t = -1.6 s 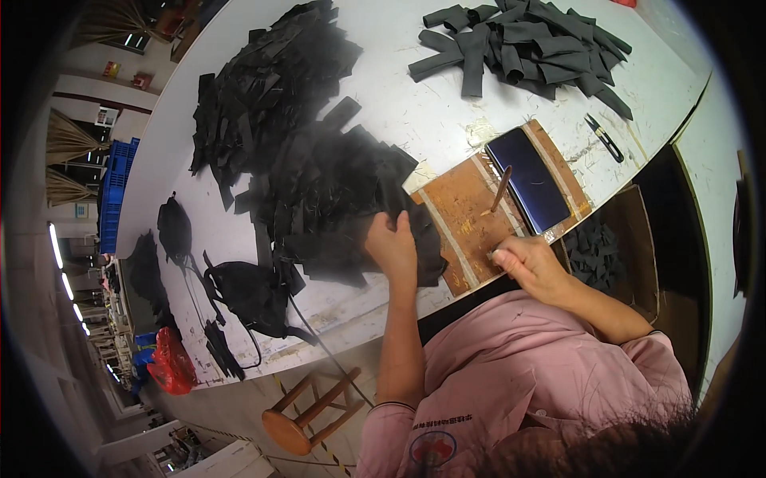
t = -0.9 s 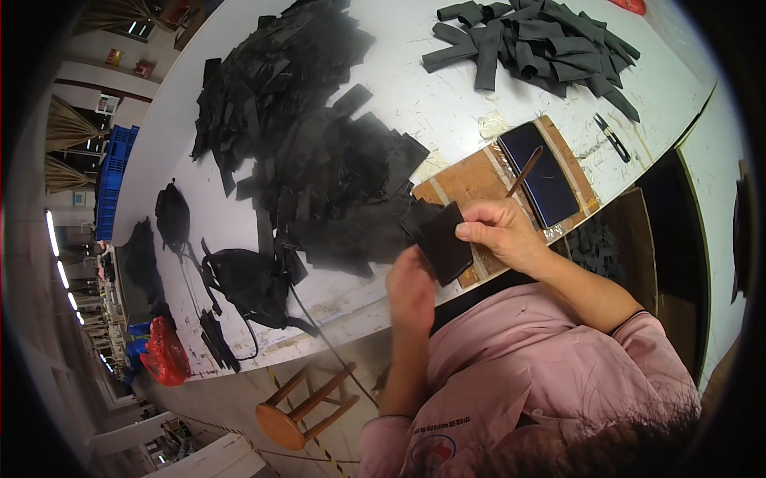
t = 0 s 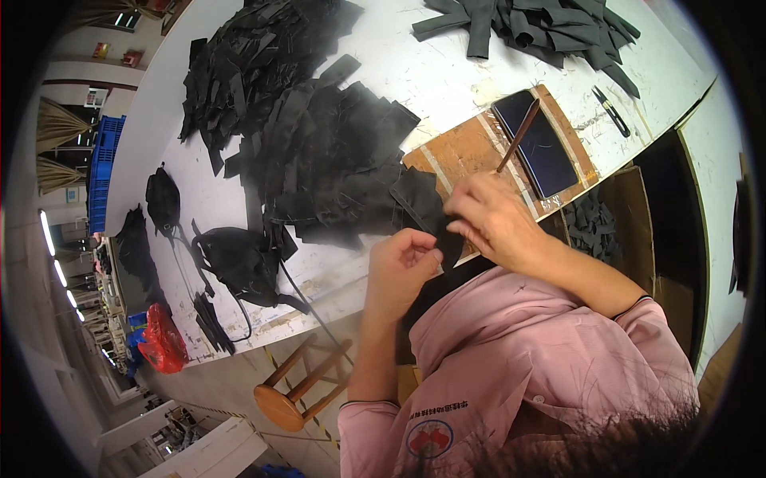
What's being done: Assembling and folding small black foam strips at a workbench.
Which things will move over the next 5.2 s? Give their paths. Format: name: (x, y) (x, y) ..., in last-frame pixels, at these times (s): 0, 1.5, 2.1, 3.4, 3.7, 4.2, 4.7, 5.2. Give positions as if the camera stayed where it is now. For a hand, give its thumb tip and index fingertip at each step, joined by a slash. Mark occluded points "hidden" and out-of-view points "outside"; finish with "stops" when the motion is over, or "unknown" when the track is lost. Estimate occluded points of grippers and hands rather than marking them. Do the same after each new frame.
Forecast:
black fabric sleeve: (449, 241) (494, 235) (556, 179) (519, 137) (480, 127) (506, 131) (523, 139) (494, 137)
left hand: (439, 251)/(437, 243) (487, 254)/(468, 207) (497, 159)/(525, 97) (505, 134)/(499, 111) (456, 138)/(459, 129) (532, 134)/(530, 127) (524, 124)/(518, 103) (453, 119)/(465, 117)
right hand: (454, 235)/(458, 221) (508, 215)/(506, 220) (566, 122)/(557, 142) (521, 126)/(520, 133) (507, 155)/(527, 143) (506, 153)/(512, 152) (509, 160)/(513, 156) (503, 164)/(515, 156)

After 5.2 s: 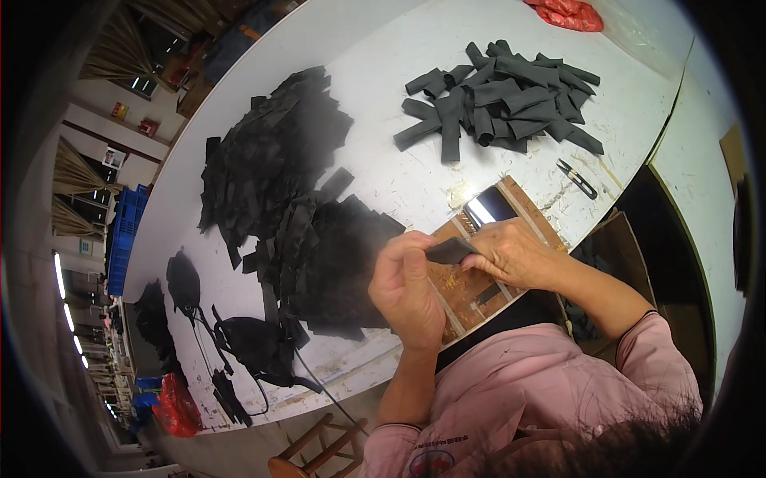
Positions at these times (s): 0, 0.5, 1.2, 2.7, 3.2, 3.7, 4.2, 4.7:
black fabric sleeve: hidden (391, 297) (428, 319) (421, 309) (422, 300) (442, 318) (450, 316) (467, 357)
left hand: (410, 251)/(421, 245) (396, 296)/(383, 293) (405, 326)/(393, 318) (421, 322)/(412, 315) (419, 317)/(408, 306) (450, 328)/(438, 304) (439, 319)/(433, 311) (449, 368)/(464, 332)
right hand: (463, 268)/(477, 256) (525, 184)/(523, 206) (434, 319)/(437, 298) (436, 311)/(433, 304) (433, 311)/(439, 317) (450, 311)/(458, 311) (452, 300)/(461, 303) (465, 330)/(472, 321)

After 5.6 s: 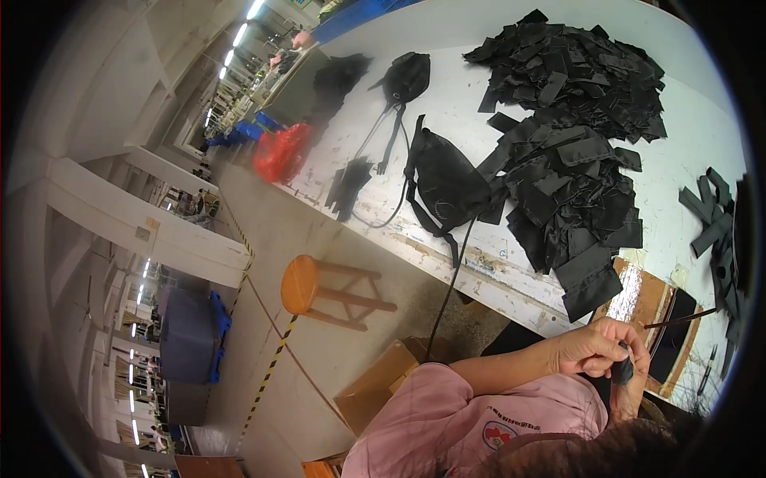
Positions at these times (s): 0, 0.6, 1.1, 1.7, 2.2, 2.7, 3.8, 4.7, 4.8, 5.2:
black fabric sleeve: (621, 367) (600, 347) (594, 338) (588, 336) (687, 306) (673, 298) (684, 304) (680, 305) (678, 302) (703, 309)
left hand: (624, 355)/(634, 354) (607, 333)/(610, 334) (601, 318)/(608, 321) (598, 323)/(610, 318) (691, 276)/(704, 273) (668, 281)/(679, 277) (688, 320)/(696, 316) (687, 293)/(695, 286) (686, 301)/(695, 292) (628, 325)/(632, 319)
right hand: (624, 346)/(617, 341) (610, 330)/(608, 336) (607, 330)/(606, 338) (605, 329)/(603, 338) (704, 299)/(692, 311) (683, 296)/(672, 310) (670, 326)/(673, 328) (666, 322)/(667, 327) (665, 324)/(668, 331) (709, 311)/(709, 309)

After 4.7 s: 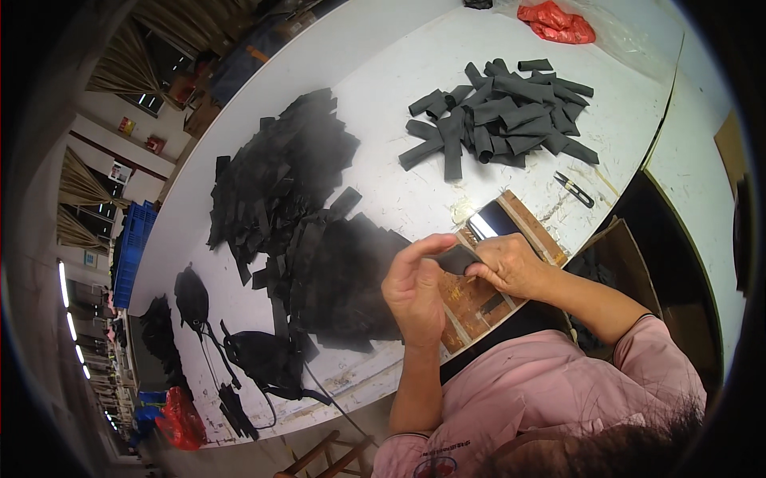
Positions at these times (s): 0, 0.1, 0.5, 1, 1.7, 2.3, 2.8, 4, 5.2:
black fabric sleeve: (456, 258) (454, 257) (471, 237) hidden hidden hidden hidden hidden hidden
black fabric sleeve: (413, 311) (413, 311) (413, 311) (413, 311) (415, 316) (445, 323) (471, 320) (469, 319) (430, 318)
left hand: (438, 258)/(440, 243) (450, 257)/(449, 241) (412, 349)/(409, 344) (452, 427)/(448, 422) (421, 350)/(419, 331) (423, 351)/(422, 339) (438, 352)/(446, 342) (447, 351)/(451, 344) (432, 350)/(426, 346)
right hand: (466, 275)/(479, 267) (470, 274)/(484, 266) (474, 233)/(479, 225) (509, 273)/(510, 283) (461, 329)/(471, 325) (459, 343)/(460, 336) (465, 325)/(465, 329) (465, 323)/(462, 326) (459, 343)/(465, 327)

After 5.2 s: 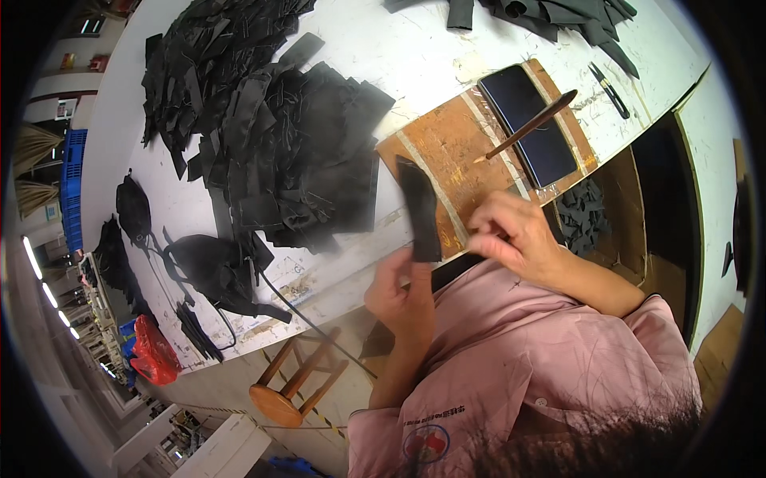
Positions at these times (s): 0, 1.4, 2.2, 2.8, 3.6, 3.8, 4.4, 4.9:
black fabric sleeve: (420, 209) (446, 231) (496, 241) (495, 125) (502, 122) (531, 124) (520, 128) (497, 125)
left hand: (422, 256)/(414, 248) (446, 252)/(430, 224) (482, 245)/(480, 238) (471, 111)/(480, 86) (508, 134)/(514, 108) (542, 136)/(543, 119) (497, 113)/(503, 85) (504, 112)/(498, 92)
right hand: (464, 251)/(471, 228) (461, 233)/(465, 243) (506, 234)/(511, 234) (506, 98)/(510, 128) (502, 149)/(512, 134) (519, 148)/(523, 137) (511, 152)/(508, 126) (500, 160)/(515, 147)

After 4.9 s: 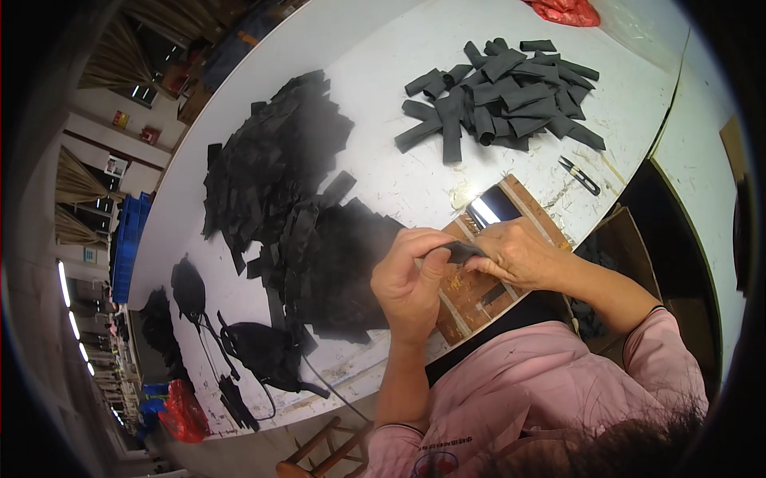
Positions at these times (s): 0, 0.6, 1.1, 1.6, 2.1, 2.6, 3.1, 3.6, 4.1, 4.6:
black fabric sleeve: hidden hidden hidden (379, 305) (398, 309) stops
black fabric sleeve: hidden hidden hidden hidden (343, 275) (427, 318) (458, 327) (471, 346) (469, 342) (434, 329)
left hand: (448, 248)/(445, 236) (392, 266)/(381, 257) (372, 270)/(370, 270) (350, 260)/(349, 266) (329, 292)/(330, 288) (415, 330)/(412, 303) (414, 329)/(432, 316) (445, 339)/(449, 335) (446, 345)/(450, 334) (435, 332)/(427, 327)
right hand: (468, 271)/(484, 258) (505, 242)/(504, 261) (466, 323)/(483, 326) (459, 328)/(480, 328) (444, 321)/(456, 322) (442, 323)/(444, 317) (457, 319)/(460, 321) (463, 339)/(466, 333) (462, 338)/(467, 333) (435, 345)/(439, 327)

